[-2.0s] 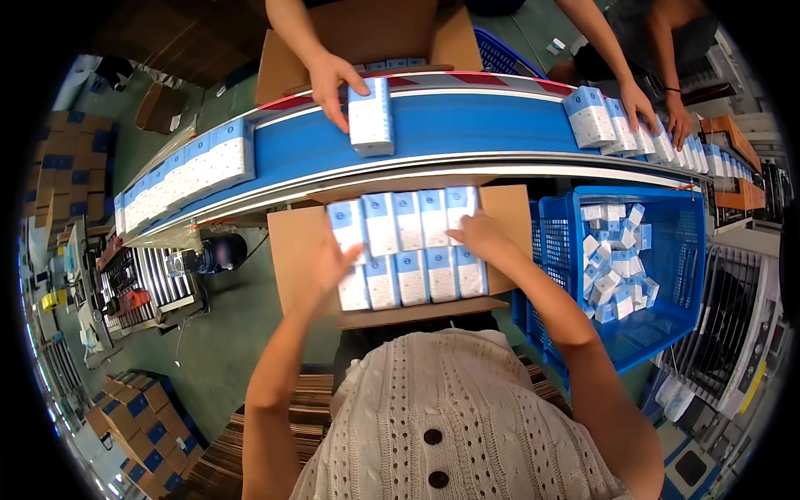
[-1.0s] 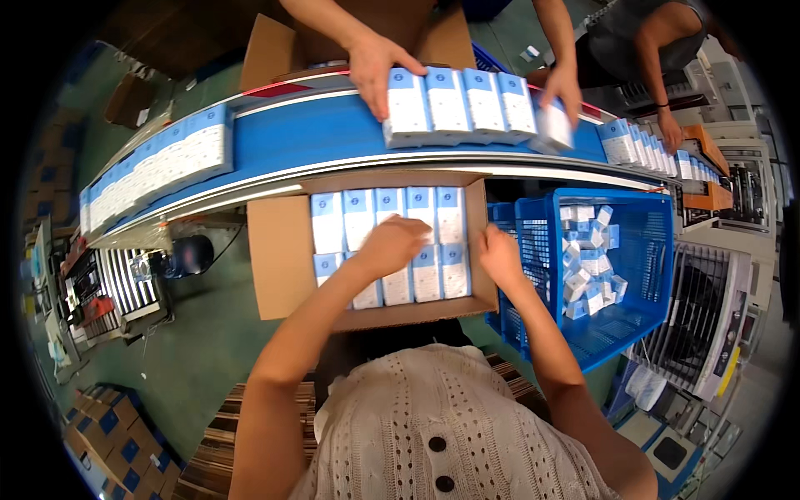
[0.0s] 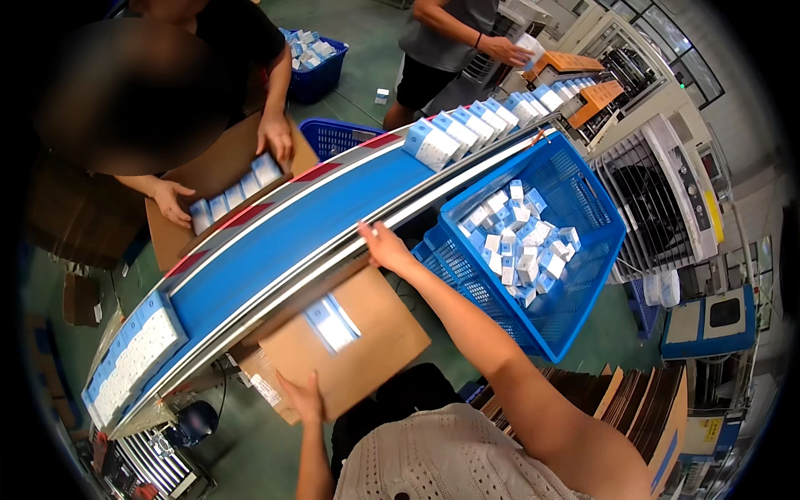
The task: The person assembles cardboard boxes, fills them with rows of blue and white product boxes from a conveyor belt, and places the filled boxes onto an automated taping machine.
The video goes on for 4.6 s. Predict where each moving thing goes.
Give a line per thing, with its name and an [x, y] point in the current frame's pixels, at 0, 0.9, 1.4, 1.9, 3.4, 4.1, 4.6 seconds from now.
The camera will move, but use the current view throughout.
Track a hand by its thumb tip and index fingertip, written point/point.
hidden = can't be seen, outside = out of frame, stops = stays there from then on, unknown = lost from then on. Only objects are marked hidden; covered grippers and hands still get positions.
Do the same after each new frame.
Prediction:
brown cardboard box: [344, 340] [281, 419] outside [106, 471] hidden hidden hidden
left hand: [314, 374]/[277, 369] [237, 436]/[252, 425] outside [114, 460]/[110, 468] [273, 454]/[278, 444] [373, 408]/[376, 399] [371, 377]/[378, 369]
right hand: [358, 234]/[370, 238] [308, 349]/[308, 363] [226, 455]/[229, 464] [134, 439]/[149, 443] outside [639, 483]/[645, 487] [638, 497]/[638, 494]

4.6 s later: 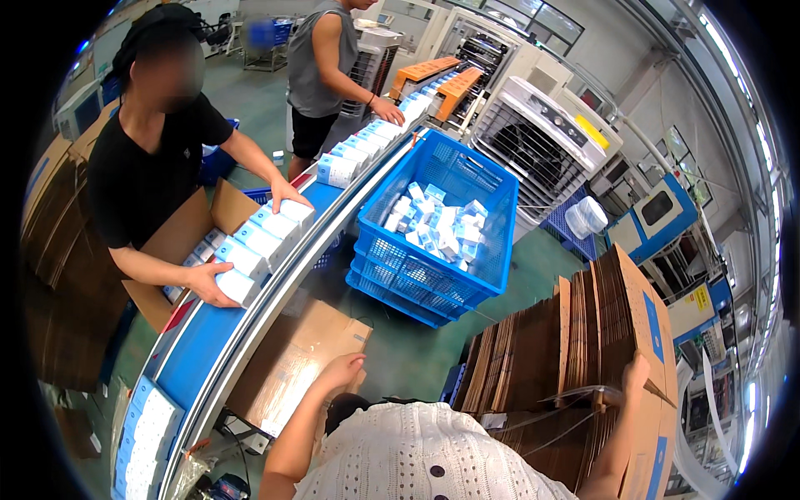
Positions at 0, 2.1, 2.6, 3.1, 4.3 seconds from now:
brown cardboard box: [650, 444] [347, 304] [350, 295] [353, 308] [327, 355]
left hand: [361, 362]/[364, 356] [413, 341]/[410, 339] [331, 396]/[332, 392] [413, 360]/[404, 344] [268, 467]/[276, 445]
right hand: [637, 360]/[635, 359] [283, 266]/[286, 259] [351, 231]/[350, 228] [376, 329]/[373, 324] [358, 334]/[333, 329]

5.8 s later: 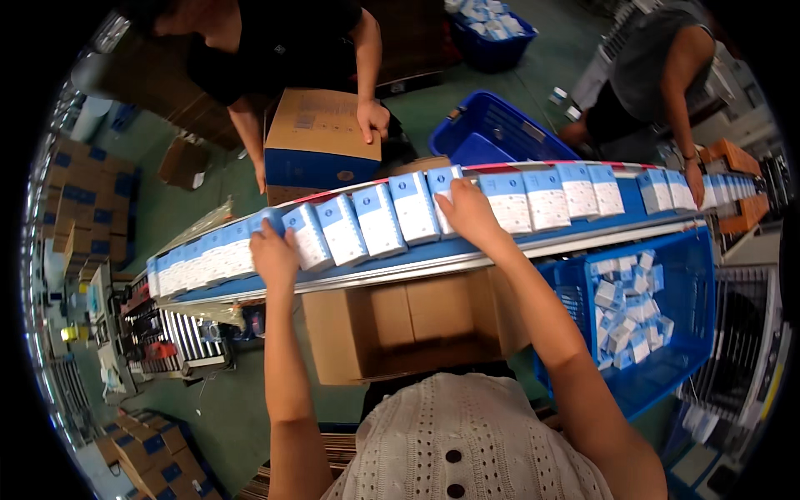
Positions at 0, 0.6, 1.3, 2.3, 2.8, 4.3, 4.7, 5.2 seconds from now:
row of blue and white packs: [356, 225] [355, 230] [316, 233] [437, 336] [442, 332] stops
row of blue and white packs: hidden hidden hidden hidden hidden [499, 207] [470, 212] [480, 272]
left hand: [290, 231]/[266, 219] [299, 233]/[280, 235] [272, 231]/[254, 224] [403, 359]/[403, 355] [451, 218]/[443, 188] [410, 192]/[379, 189] [402, 207]/[360, 204] [401, 287]/[354, 247]
right hand: [442, 198]/[458, 195] [443, 207]/[470, 193] [358, 208]/[391, 176] [485, 351]/[484, 349] [470, 210]/[480, 201] [548, 173]/[557, 176] [505, 172]/[530, 162] [548, 263]/[573, 237]

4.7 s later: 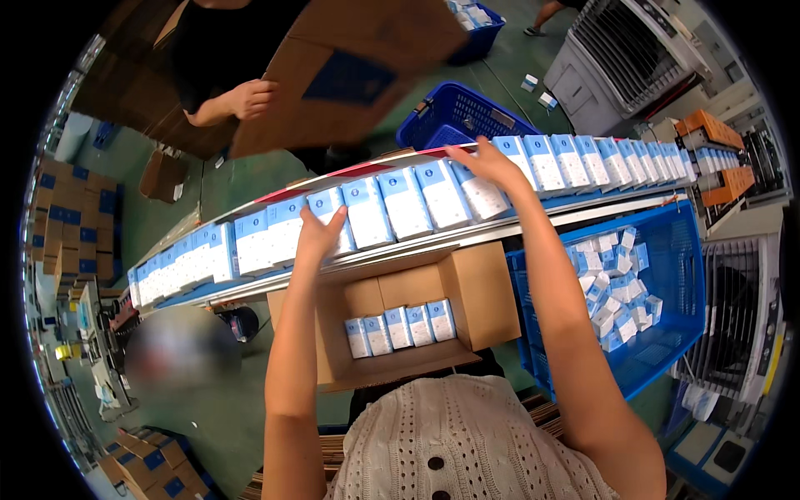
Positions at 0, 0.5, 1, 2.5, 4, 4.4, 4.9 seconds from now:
row of blue and white packs: [405, 204] [395, 256] [398, 298] [379, 293] [379, 293] hidden hidden
row of blue and white packs: hidden [537, 163] [537, 163] [400, 325] [403, 336] stops
row of blue and white packs: hidden hidden hidden [557, 165] [408, 220] [395, 303] [393, 292]
left hand: [345, 206]/[310, 208] [335, 280]/[293, 246] [371, 296]/[344, 291] [336, 343]/[304, 313] [341, 247]/[293, 224] [362, 309]/[327, 292] [365, 330]/[342, 301]
right hand: [443, 162]/[474, 150] [482, 245]/[511, 216] [428, 288]/[438, 281] [465, 322]/[486, 297] [483, 197]/[507, 187] [433, 294]/[450, 281] [444, 321]/[440, 315]

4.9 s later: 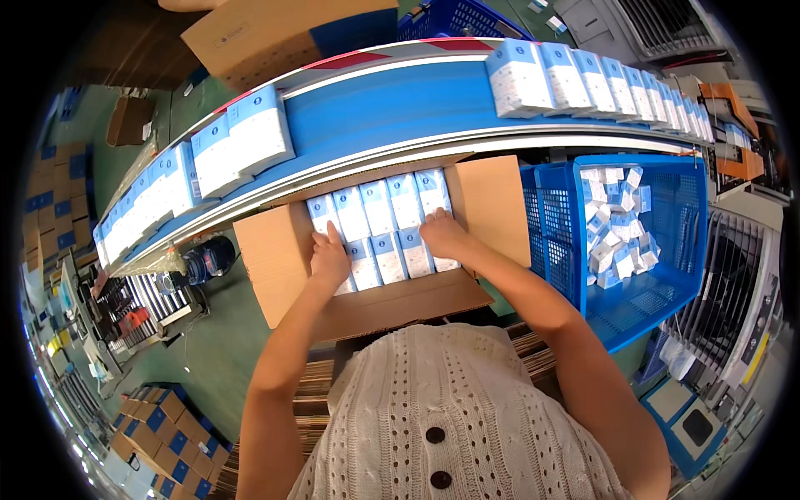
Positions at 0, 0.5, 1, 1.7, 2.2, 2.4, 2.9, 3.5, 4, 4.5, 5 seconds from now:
brown cardboard box: [385, 247] [385, 247] [385, 247] [385, 247] [385, 247] [385, 247] [385, 247] [385, 247] [389, 241] [403, 253] [360, 287]
row of blue and white packs: [588, 85] [544, 85] [420, 84] [397, 267] [397, 267] [397, 267] [397, 267] [397, 267] [404, 264] hidden hidden
row of blue and white packs: hidden hidden [665, 104] [665, 104] [620, 95] [501, 80] [432, 192] [374, 231] [352, 254] [397, 265] hidden
left hand: [348, 251]/[323, 220] [406, 186]/[413, 186] [356, 81]/[308, 79] [343, 268]/[335, 264] [418, 125]/[414, 113] [395, 73]/[353, 58] [315, 227]/[244, 204] [360, 247]/[355, 215] [336, 334]/[338, 300] [351, 285]/[329, 268] [278, 283]/[265, 280]
right hand: [436, 239]/[430, 233] [617, 95]/[620, 101] [493, 61]/[511, 57] [496, 239]/[500, 237] [637, 83]/[637, 93] [551, 75]/[557, 75] [492, 211]/[518, 166] [430, 228]/[445, 223] [444, 240]/[456, 231] [468, 185]/[476, 184] [422, 264]/[426, 258]

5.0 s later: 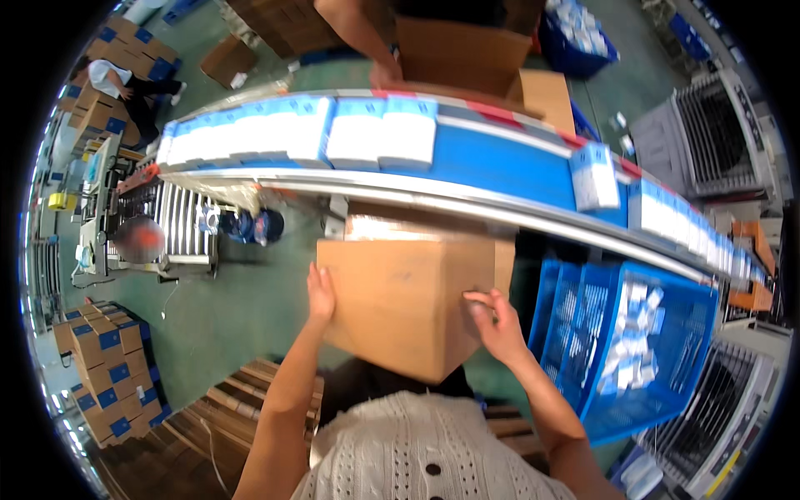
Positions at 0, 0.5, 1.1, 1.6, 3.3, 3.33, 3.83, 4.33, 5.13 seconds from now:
brown cardboard box: [406, 306] [349, 305] [201, 272] [171, 208] hidden hidden hidden hidden hidden
brown cardboard box: hidden hidden hidden hidden outside outside outside hidden [548, 282]
left hand: [327, 271]/[312, 263] [274, 296]/[294, 298] [146, 246]/[147, 255] [168, 209]/[157, 205] [335, 305]/[338, 302] [342, 308]/[345, 304] [475, 358]/[479, 353] [489, 353]/[494, 348] [489, 265]/[510, 226]
right hand: [483, 298]/[485, 297] [394, 268]/[385, 282] [248, 259]/[246, 259] [185, 194]/[198, 195] outside outside outside unknown

